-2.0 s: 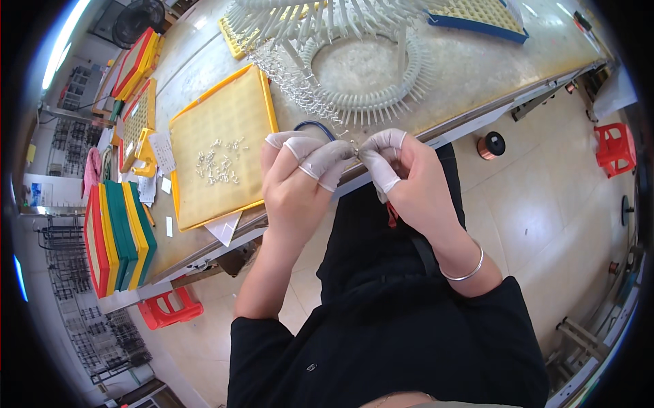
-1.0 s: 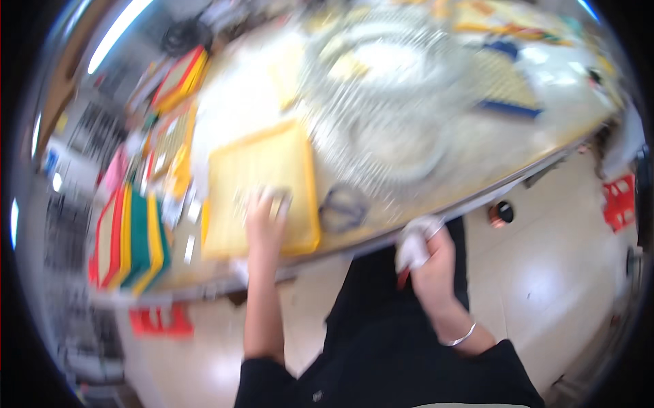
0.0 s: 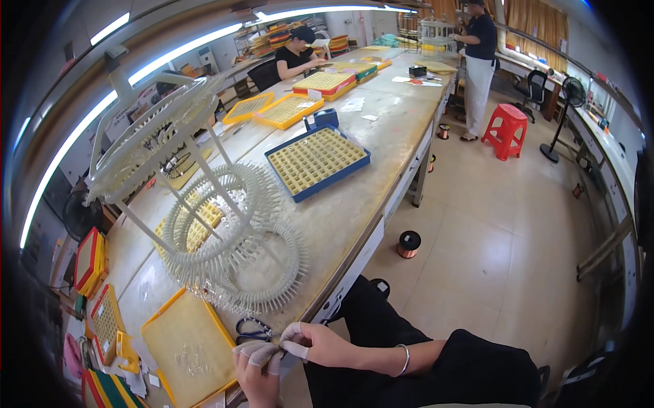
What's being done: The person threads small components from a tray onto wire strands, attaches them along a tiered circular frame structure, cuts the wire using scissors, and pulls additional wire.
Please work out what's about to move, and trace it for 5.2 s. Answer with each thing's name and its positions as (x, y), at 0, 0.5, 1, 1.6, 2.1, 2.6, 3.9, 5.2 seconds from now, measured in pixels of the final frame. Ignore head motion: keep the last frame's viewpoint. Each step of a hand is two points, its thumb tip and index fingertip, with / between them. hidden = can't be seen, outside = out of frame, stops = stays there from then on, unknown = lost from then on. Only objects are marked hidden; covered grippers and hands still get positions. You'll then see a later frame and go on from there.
thin wire strand strung with silver studs: hidden hidden (279, 320) (269, 326) (267, 324) (268, 322) (279, 315) (274, 324)
left hand: (277, 355)/(270, 346) (280, 347)/(275, 337) (282, 352)/(272, 346) (271, 346)/(265, 339) (271, 342)/(266, 334) (275, 339)/(268, 332) (206, 352)/(202, 350) (294, 355)/(287, 350)
right hand: (283, 348)/(282, 344) (297, 323)/(296, 325) (306, 328)/(301, 324) (289, 339)/(289, 331) (287, 338)/(289, 332) (286, 329)/(285, 328) (301, 331)/(299, 329) (296, 346)/(292, 344)

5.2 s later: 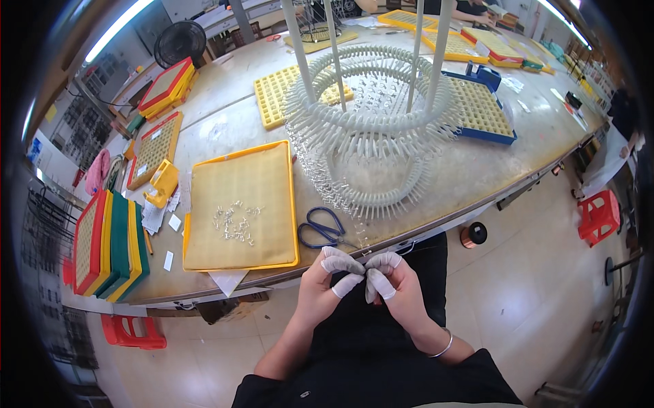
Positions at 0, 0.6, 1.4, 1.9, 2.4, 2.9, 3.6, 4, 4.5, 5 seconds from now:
thin wire strand strung with silver studs: (363, 237) (360, 238) (360, 240) (356, 238) (358, 235) (358, 240) (389, 212) (380, 214) (387, 213) (388, 220)
small silver stud: hidden hidden hidden hidden hidden hidden hidden hidden (247, 226) (236, 234)
left hand: (360, 279)/(357, 270) (354, 275)/(354, 266) (350, 277)/(353, 273) (341, 263)/(341, 256) (351, 263)/(356, 258) (351, 267)/(356, 261) (246, 241)/(235, 232) (255, 234)/(251, 228) (244, 234)/(238, 226) (236, 242)/(229, 234)
right hand: (370, 272)/(367, 268) (366, 274)/(366, 269) (367, 272)/(362, 269) (368, 269)/(367, 264) (370, 269)/(369, 263) (371, 261)/(369, 255) (385, 238)/(384, 234) (376, 235)/(377, 233) (375, 238)/(378, 236) (373, 245)/(376, 239)

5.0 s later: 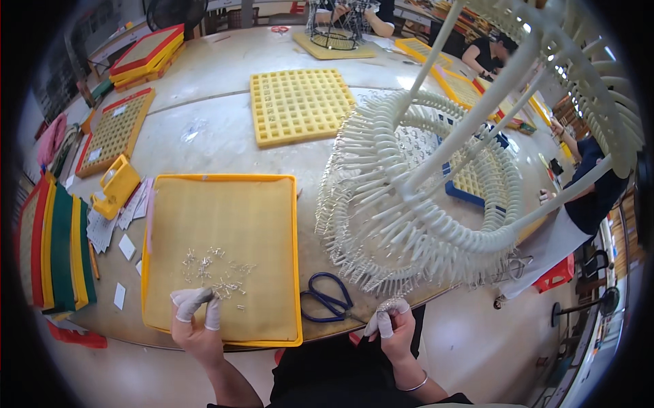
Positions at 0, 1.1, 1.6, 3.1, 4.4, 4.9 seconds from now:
thin wire strand strung with silver studs: (396, 291) (375, 302) (388, 334) (383, 334) (365, 273) (391, 310)
small silver stud: (217, 294) hidden hidden (389, 351) hidden hidden
left hand: (216, 302)/(208, 296) (355, 374)/(354, 368) (379, 368)/(384, 364) (369, 361)/(388, 356) (263, 323)/(266, 321) (235, 298)/(232, 290)
right hand: (378, 315)/(381, 309) (382, 325)/(380, 320) (394, 365)/(387, 359) (388, 367)/(386, 357) (374, 292)/(374, 287) (396, 344)/(388, 344)

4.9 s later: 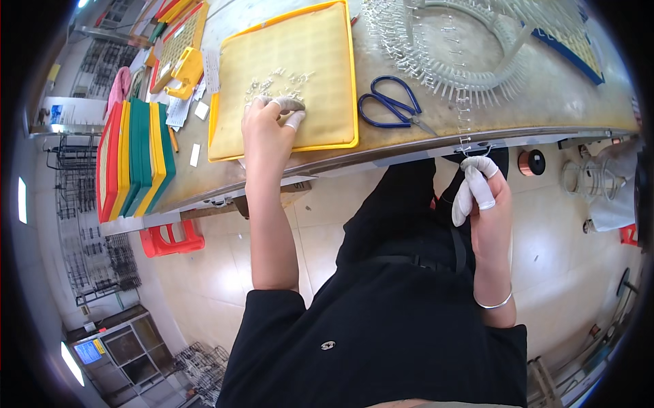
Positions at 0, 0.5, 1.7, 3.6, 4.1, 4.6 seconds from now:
thin wire strand strung with silver studs: (464, 117) (449, 131) (452, 137) (451, 132) (442, 131) (445, 100)
left hand: (297, 114)/(294, 106) (322, 114)/(322, 99) (432, 204)/(437, 189) (435, 166)/(456, 163) (438, 163)/(450, 161) (378, 151)/(372, 143)
right hand: (472, 168)/(462, 168) (461, 192)/(441, 192) (453, 204)/(488, 158) (465, 179)/(519, 134) (460, 175)/(480, 141) (457, 123)/(481, 108)

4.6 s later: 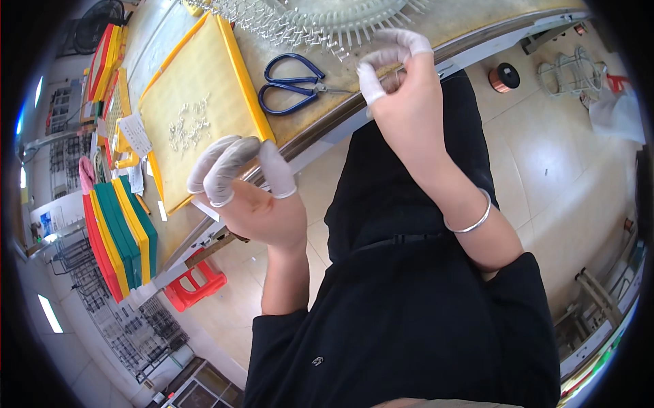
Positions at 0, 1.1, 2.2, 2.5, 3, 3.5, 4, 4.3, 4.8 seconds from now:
thin wire strand strung with silver studs: (337, 51) (356, 73) (339, 95) (335, 93) (338, 89) (339, 39) (342, 60) (372, 65) (373, 79)
small silver stud: hidden hidden (370, 128) (360, 115) (362, 115) hidden hidden hidden hidden
left hand: (275, 147)/(251, 146) (210, 138)/(202, 137) (347, 149)/(353, 131) (347, 144)/(350, 126) (345, 132)/(350, 123) (328, 142)/(288, 129) (233, 138)/(211, 131) (188, 140)/(182, 135) (198, 127)/(194, 121)
right hand: (363, 68)/(384, 38) (403, 139)/(419, 93) (385, 151)/(423, 77) (386, 126)/(417, 52) (382, 130)/(382, 97) (361, 55)/(377, 26) (365, 79)/(375, 52) (399, 133)/(404, 99) (408, 152)/(416, 107)

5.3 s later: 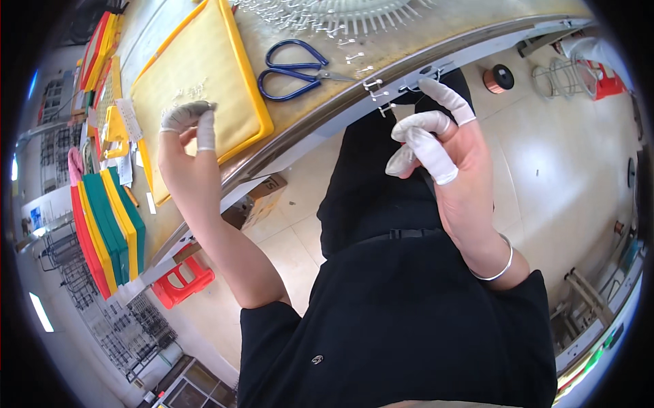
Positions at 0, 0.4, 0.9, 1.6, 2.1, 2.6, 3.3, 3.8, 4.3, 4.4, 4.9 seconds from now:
thin wire strand strung with silver studs: (366, 73) (360, 77) (357, 85) (353, 80) (368, 68) (363, 81) (365, 80) (366, 83) (372, 82) (374, 82) (366, 91)
small silver stud: hidden hidden (387, 132) (379, 113) (373, 136) (333, 127) (343, 133) (358, 134) (413, 128) (414, 130) (398, 127)
left hand: (211, 114)/(206, 107) (332, 148)/(310, 128) (377, 144)/(372, 130) (359, 138)/(366, 120) (361, 150)/(363, 139) (318, 142)/(296, 124) (333, 143)/(324, 124) (352, 149)/(339, 130) (393, 140)/(396, 128) (393, 140)/(401, 130) (377, 139)/(388, 127)
right hand: (416, 134)/(423, 88) (403, 139)/(429, 79) (404, 141)/(430, 78) (401, 123)/(439, 47) (421, 128)/(457, 58) (419, 154)/(456, 95) (425, 149)/(468, 77) (427, 152)/(460, 85) (430, 153)/(477, 84) (427, 153)/(475, 83) (418, 143)/(460, 75)

